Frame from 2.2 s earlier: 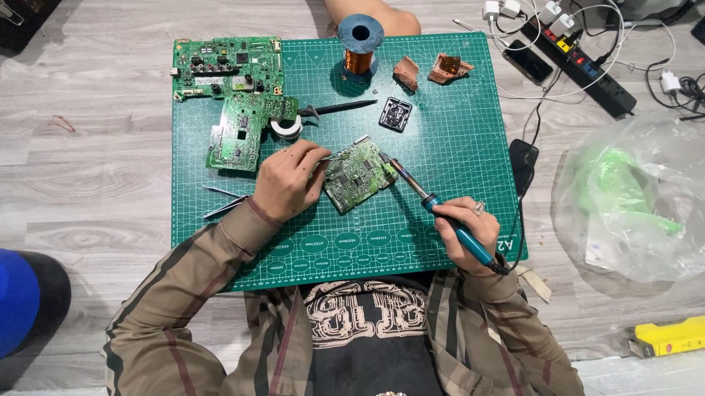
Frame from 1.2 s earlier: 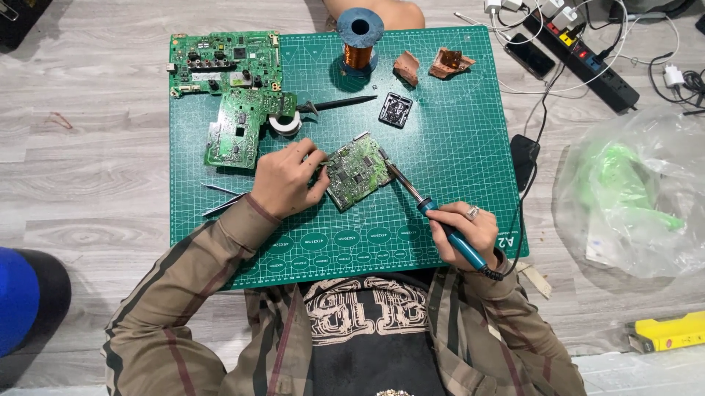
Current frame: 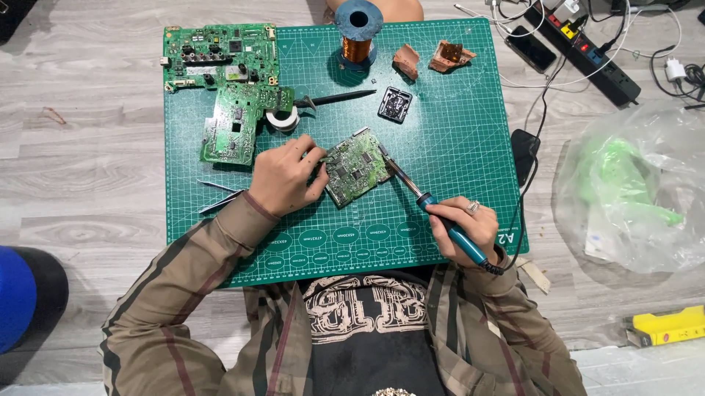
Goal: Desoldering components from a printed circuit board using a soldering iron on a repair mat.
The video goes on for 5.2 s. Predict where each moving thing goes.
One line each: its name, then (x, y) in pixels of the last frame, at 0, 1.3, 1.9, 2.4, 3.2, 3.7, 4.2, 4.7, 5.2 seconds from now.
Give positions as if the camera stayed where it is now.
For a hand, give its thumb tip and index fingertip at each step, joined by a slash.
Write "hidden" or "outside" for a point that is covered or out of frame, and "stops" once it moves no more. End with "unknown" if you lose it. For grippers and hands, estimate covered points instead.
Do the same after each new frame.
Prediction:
teal soldering iron: (437, 212) (465, 92) (466, 103) (468, 107) (465, 111) (462, 114) (458, 114) stops
metal tweezers: (326, 158) (317, 155) (312, 153) (311, 158) (320, 153) (321, 158) (326, 163) stops
left hand: (322, 161)/(321, 155) (317, 155)/(319, 146) (307, 152)/(309, 139) (306, 158)/(305, 144) (304, 149)/(315, 137) (304, 151)/(316, 140) (317, 158)/(328, 146) (322, 160)/(335, 148) (325, 165)/(337, 149)
right hand: (432, 210)/(427, 209) (471, 76)/(474, 84) (470, 81)/(469, 97) (469, 85)/(471, 99) (467, 88)/(468, 102) (460, 93)/(462, 110) (450, 95)/(453, 112) stops

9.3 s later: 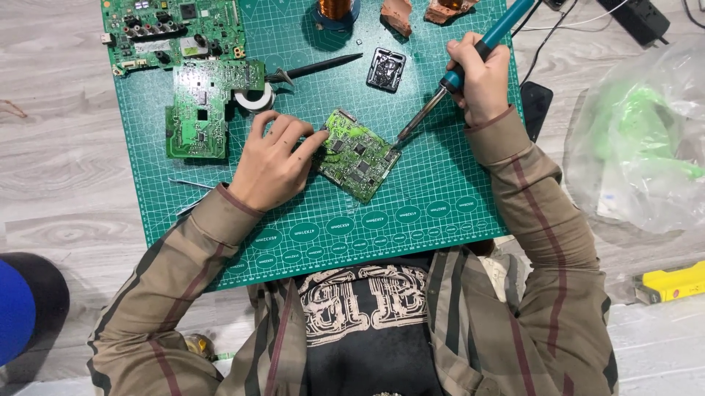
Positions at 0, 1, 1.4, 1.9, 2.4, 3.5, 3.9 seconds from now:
teal soldering iron: (466, 65) (446, 79) (443, 83) (442, 84) (440, 87) (500, 47) (495, 54)
left hand: (313, 144)/(324, 131) (313, 144)/(331, 133) (324, 142)/(342, 132) (326, 145)/(341, 135) (327, 145)/(345, 133) (313, 152)/(323, 122) (312, 167)/(319, 133)
right hand: (453, 43)/(460, 64) (431, 59)/(436, 78) (427, 64)/(433, 83) (427, 67)/(433, 85) (423, 70)/(432, 88) (508, 30)/(498, 24) (501, 36)/(493, 28)

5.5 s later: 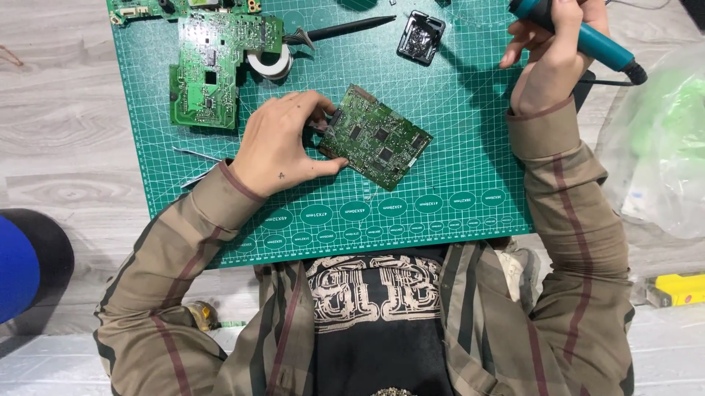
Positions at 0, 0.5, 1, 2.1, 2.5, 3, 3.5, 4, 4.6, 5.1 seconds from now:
teal soldering iron: (553, 22) (550, 22) (552, 21) (552, 21) (552, 20) (553, 18) (548, 15) outside outside outside
small green circuit board: (374, 137) (377, 131) (378, 130) (377, 130) (377, 129) (383, 122) (382, 121) (382, 103) (380, 94) (380, 94)
metal tweezers: (318, 126) (314, 131) (315, 135) (315, 135) (314, 131) (315, 121) (315, 117) (321, 91) (320, 39) outside
left hand: (339, 162)/(332, 112) (345, 160)/(335, 108) (348, 161)/(337, 107) (346, 158)/(339, 103) (346, 154)/(339, 101) (346, 147)/(339, 101) (348, 144)/(338, 98) (343, 105)/(335, 61) (328, 47)/(320, 12) outside
right hand: (567, 1)/outside (563, 2)/outside (564, 1)/outside (564, 1)/outside outside outside outside outside outside outside

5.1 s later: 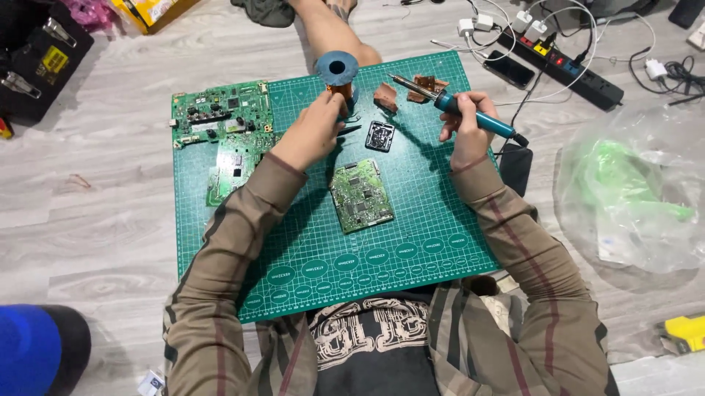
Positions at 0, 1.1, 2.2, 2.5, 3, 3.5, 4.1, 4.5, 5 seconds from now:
metal tweezers: (346, 128) (350, 119) (352, 118) (353, 117) (354, 116) (354, 117) (352, 108) (333, 175) (327, 199)
left hand: (340, 124)/(341, 115) (344, 117)/(343, 113) (345, 113)/(343, 113) (345, 111)/(345, 113) (344, 109)/(345, 111) (345, 111)/(346, 113) (342, 105)/(342, 106) (325, 179)/(327, 172) (313, 204)/(319, 192)
right hand: (468, 93)/(458, 95) (466, 92)/(457, 94) (467, 92)/(458, 95) (468, 93)/(460, 94) (468, 92)/(459, 95) (467, 92)/(459, 94) (470, 93)/(462, 95) (471, 101)/(465, 100) (464, 112)/(459, 112)

